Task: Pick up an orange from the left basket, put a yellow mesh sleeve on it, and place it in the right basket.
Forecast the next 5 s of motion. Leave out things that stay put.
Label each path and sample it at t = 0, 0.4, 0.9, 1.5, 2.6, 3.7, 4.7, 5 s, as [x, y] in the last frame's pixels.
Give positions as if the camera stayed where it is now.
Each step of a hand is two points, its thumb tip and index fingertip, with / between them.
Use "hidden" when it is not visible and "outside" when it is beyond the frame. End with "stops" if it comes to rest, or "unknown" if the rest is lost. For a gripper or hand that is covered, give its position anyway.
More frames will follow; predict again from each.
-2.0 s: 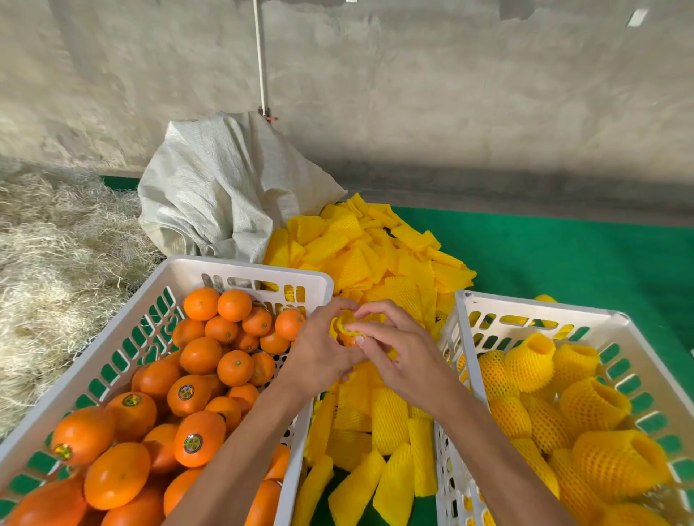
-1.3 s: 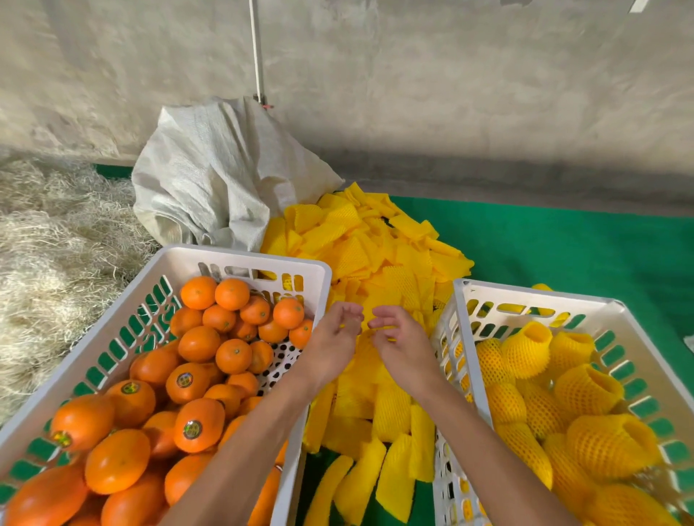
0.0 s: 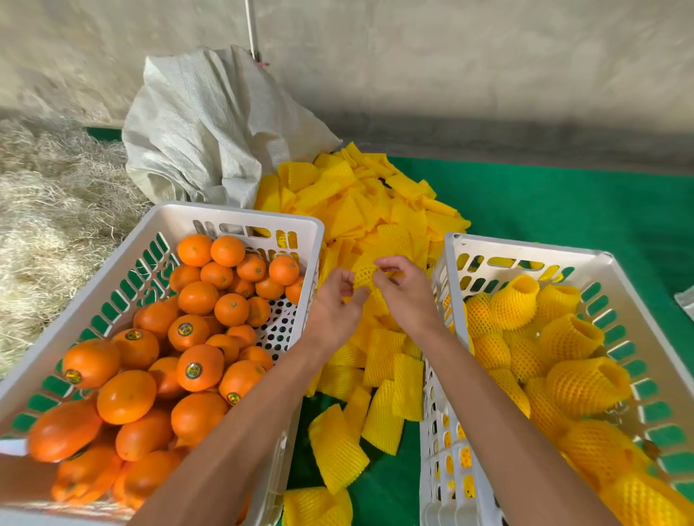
orange with sticker: [242, 382] [242, 382] [242, 382] [246, 388] [382, 282] [370, 297] [386, 281] [383, 282]
yellow mesh sleeve: [367, 280] [384, 325] [389, 408] [377, 375] [408, 265] [395, 307] [385, 262] [385, 266]
left hand: [365, 285]/[358, 287] [371, 302]/[376, 313] [368, 376]/[389, 375] [268, 353]/[270, 358] [398, 272]/[366, 254] [368, 258]/[369, 271] [395, 279]/[400, 282] [396, 278]/[376, 285]
right hand: [376, 270]/[374, 261] [391, 291]/[391, 282] [389, 367]/[391, 338] [369, 344]/[371, 336] [411, 272]/[415, 248] [389, 273]/[385, 281] [400, 268]/[405, 259] [410, 267]/[410, 259]

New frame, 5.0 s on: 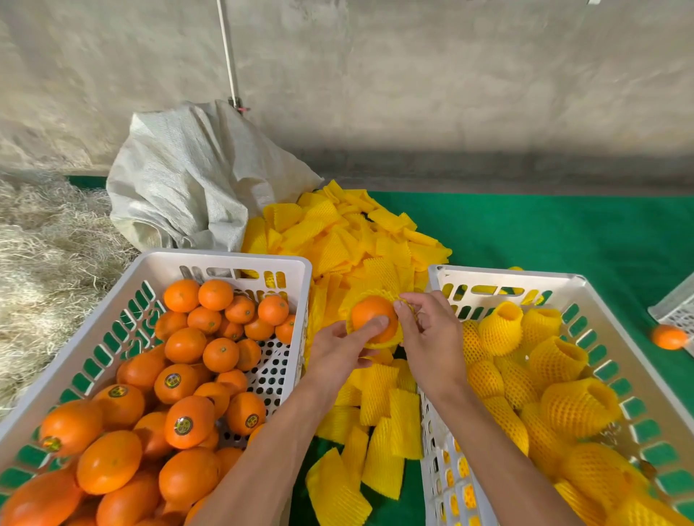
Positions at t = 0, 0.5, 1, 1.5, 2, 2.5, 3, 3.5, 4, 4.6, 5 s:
orange with sticker: [373, 318] [367, 318] [369, 323] [374, 315] [504, 311] [511, 341] [511, 354] [510, 366] stops
yellow mesh sleeve: [374, 304] [366, 305] [370, 309] [374, 313] [505, 309] [509, 339] [508, 355] [508, 372] stops
orange with sticker: [189, 422] [189, 422] [189, 422] [189, 422] [189, 422] [189, 422] [189, 422] [192, 429] [209, 411] [337, 326] [346, 327]
left hand: [386, 315]/[366, 320] [388, 328]/[357, 300] [390, 319]/[357, 300] [378, 336]/[359, 285] [369, 320]/[354, 299] [364, 323]/[356, 316] [346, 305]/[348, 304] [224, 402]/[217, 396] [248, 384]/[242, 355] [349, 308]/[343, 291] [351, 313]/[362, 321]
right hand: [398, 303]/[398, 294] [379, 310]/[393, 289] [399, 303]/[397, 300] [396, 296]/[390, 294] [491, 292]/[529, 291] [491, 343]/[535, 331] [476, 320]/[512, 312] [344, 329]/[346, 319] [357, 364]/[359, 349] [376, 366]/[374, 356] [368, 301]/[372, 310]

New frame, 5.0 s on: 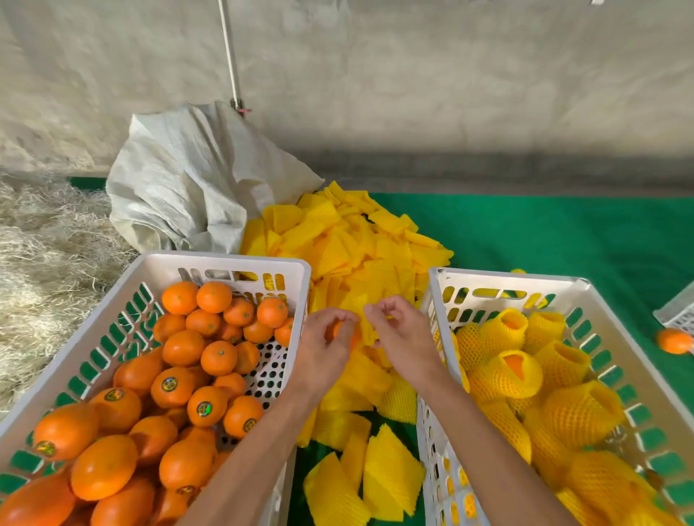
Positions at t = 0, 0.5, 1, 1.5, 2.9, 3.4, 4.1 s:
orange with sticker: [344, 332] [337, 327] [340, 331] [351, 325] [353, 321] [352, 315] [505, 336]
yellow mesh sleeve: [367, 323] [361, 320] [384, 323] [357, 325] [354, 327] [352, 314] [500, 334]
left hand: [351, 317]/[361, 324] [353, 315]/[351, 315] [343, 314]/[354, 308] [362, 304]/[358, 295] [329, 286]/[364, 299] [335, 299]/[349, 297] [361, 321]/[376, 346]
right hand: [368, 304]/[371, 314] [364, 312]/[359, 317] [391, 296]/[378, 300] [367, 304]/[358, 301] [386, 297]/[371, 306] [330, 337]/[357, 282] [483, 321]/[516, 302]

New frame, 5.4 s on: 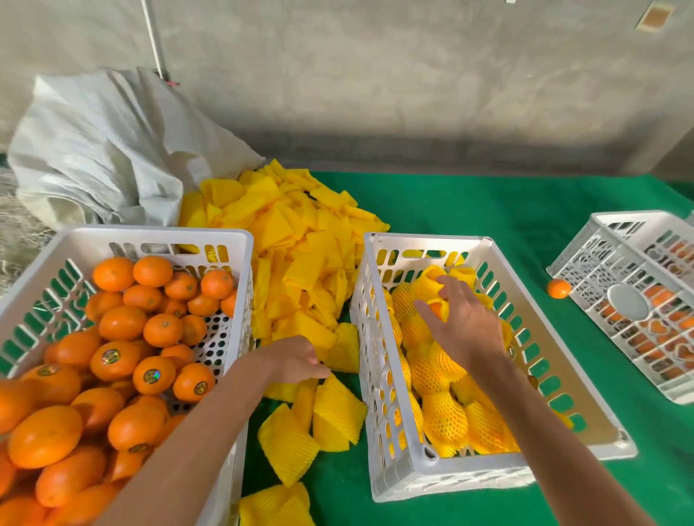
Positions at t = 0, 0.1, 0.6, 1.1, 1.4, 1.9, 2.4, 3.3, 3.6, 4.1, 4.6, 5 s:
orange with sticker: [115, 360] [115, 360] [115, 360] [115, 360] [115, 360] [115, 360] [115, 360] [224, 251] [269, 258] [294, 275] [317, 277] [309, 282]
yellow mesh sleeve: [340, 407] [340, 407] [340, 401] [299, 290] [297, 282] [314, 283] [302, 267] [303, 270] [310, 277] [306, 276] stops
left hand: [330, 371]/[314, 368] [335, 370]/[317, 359] [326, 380]/[328, 360] [305, 275]/[298, 290] [296, 261]/[292, 281] [289, 284]/[294, 281] [203, 291]/[210, 294] [234, 243]/[227, 235] [279, 258]/[261, 248] [271, 262]/[294, 268] [281, 269]/[301, 271] [282, 265]/[305, 279]
right hand: [418, 299]/[439, 276] [401, 282]/[417, 262] [327, 273]/[339, 253] [298, 271]/[298, 264] [307, 277]/[303, 271] [327, 261]/[319, 265] [325, 249]/[310, 254] [328, 272]/[318, 257] [327, 273]/[312, 258] [299, 293]/[318, 262] [300, 294]/[322, 260] [285, 299]/[312, 264]

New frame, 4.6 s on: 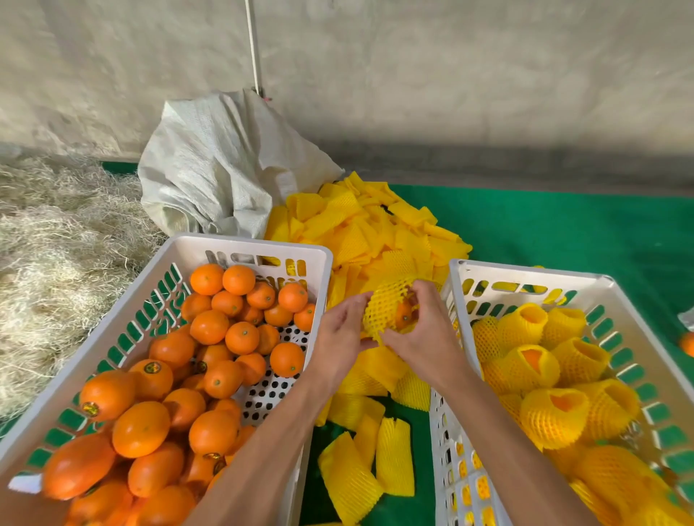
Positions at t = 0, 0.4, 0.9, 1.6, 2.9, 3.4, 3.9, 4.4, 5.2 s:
orange with sticker: [399, 311] [391, 316] [389, 297] [396, 295] [372, 328] [379, 318] [385, 307] [385, 305] [486, 340]
yellow mesh sleeve: [386, 308] [381, 305] [367, 305] [375, 305] [388, 316] [387, 315] [385, 307] [384, 306] [483, 340]
left hand: [360, 296]/[380, 300] [361, 292]/[384, 309] [353, 287]/[373, 288] [377, 314]/[384, 299] [378, 307]/[388, 311] [381, 325]/[394, 313] [378, 310]/[375, 306] [373, 310]/[371, 304] [364, 298]/[389, 309]
right hand: [378, 326]/[403, 290] [362, 330]/[393, 294] [363, 317]/[383, 284] [417, 284]/[406, 277] [410, 288]/[405, 289] [386, 306]/[399, 299] [397, 295]/[412, 277] [394, 299]/[401, 275] [457, 336]/[492, 296]

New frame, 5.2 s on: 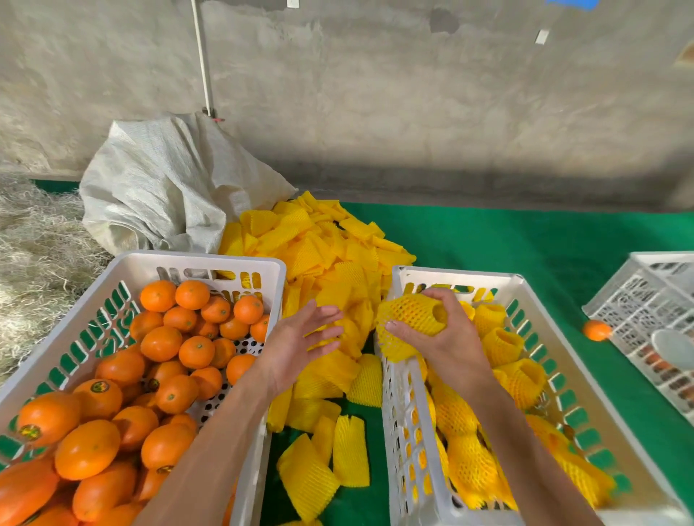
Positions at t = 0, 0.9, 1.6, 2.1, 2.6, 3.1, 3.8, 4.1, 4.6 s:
orange with sticker: [412, 324] [504, 436] [507, 431] stops
yellow mesh sleeve: [410, 324] [500, 438] [506, 431] stops
yellow mesh sleeve: [350, 451] [350, 451] [350, 451] [354, 465] [367, 390] [356, 312] [334, 318] [339, 323] [340, 327]
left hand: [314, 301]/[337, 310] [338, 394]/[330, 404] [347, 441]/[342, 398] [333, 445]/[350, 407] [352, 366]/[355, 362] [323, 299]/[343, 306] [325, 310]/[316, 309] [239, 319]/[233, 302] [232, 325]/[203, 313]
right hand: [391, 325]/[420, 291] [479, 454]/[505, 401] [394, 325]/[397, 329] [335, 325]/[335, 331] [347, 331]/[335, 333] [381, 296]/[382, 291] [344, 312]/[338, 319] [345, 314]/[344, 331] [345, 318]/[349, 338]

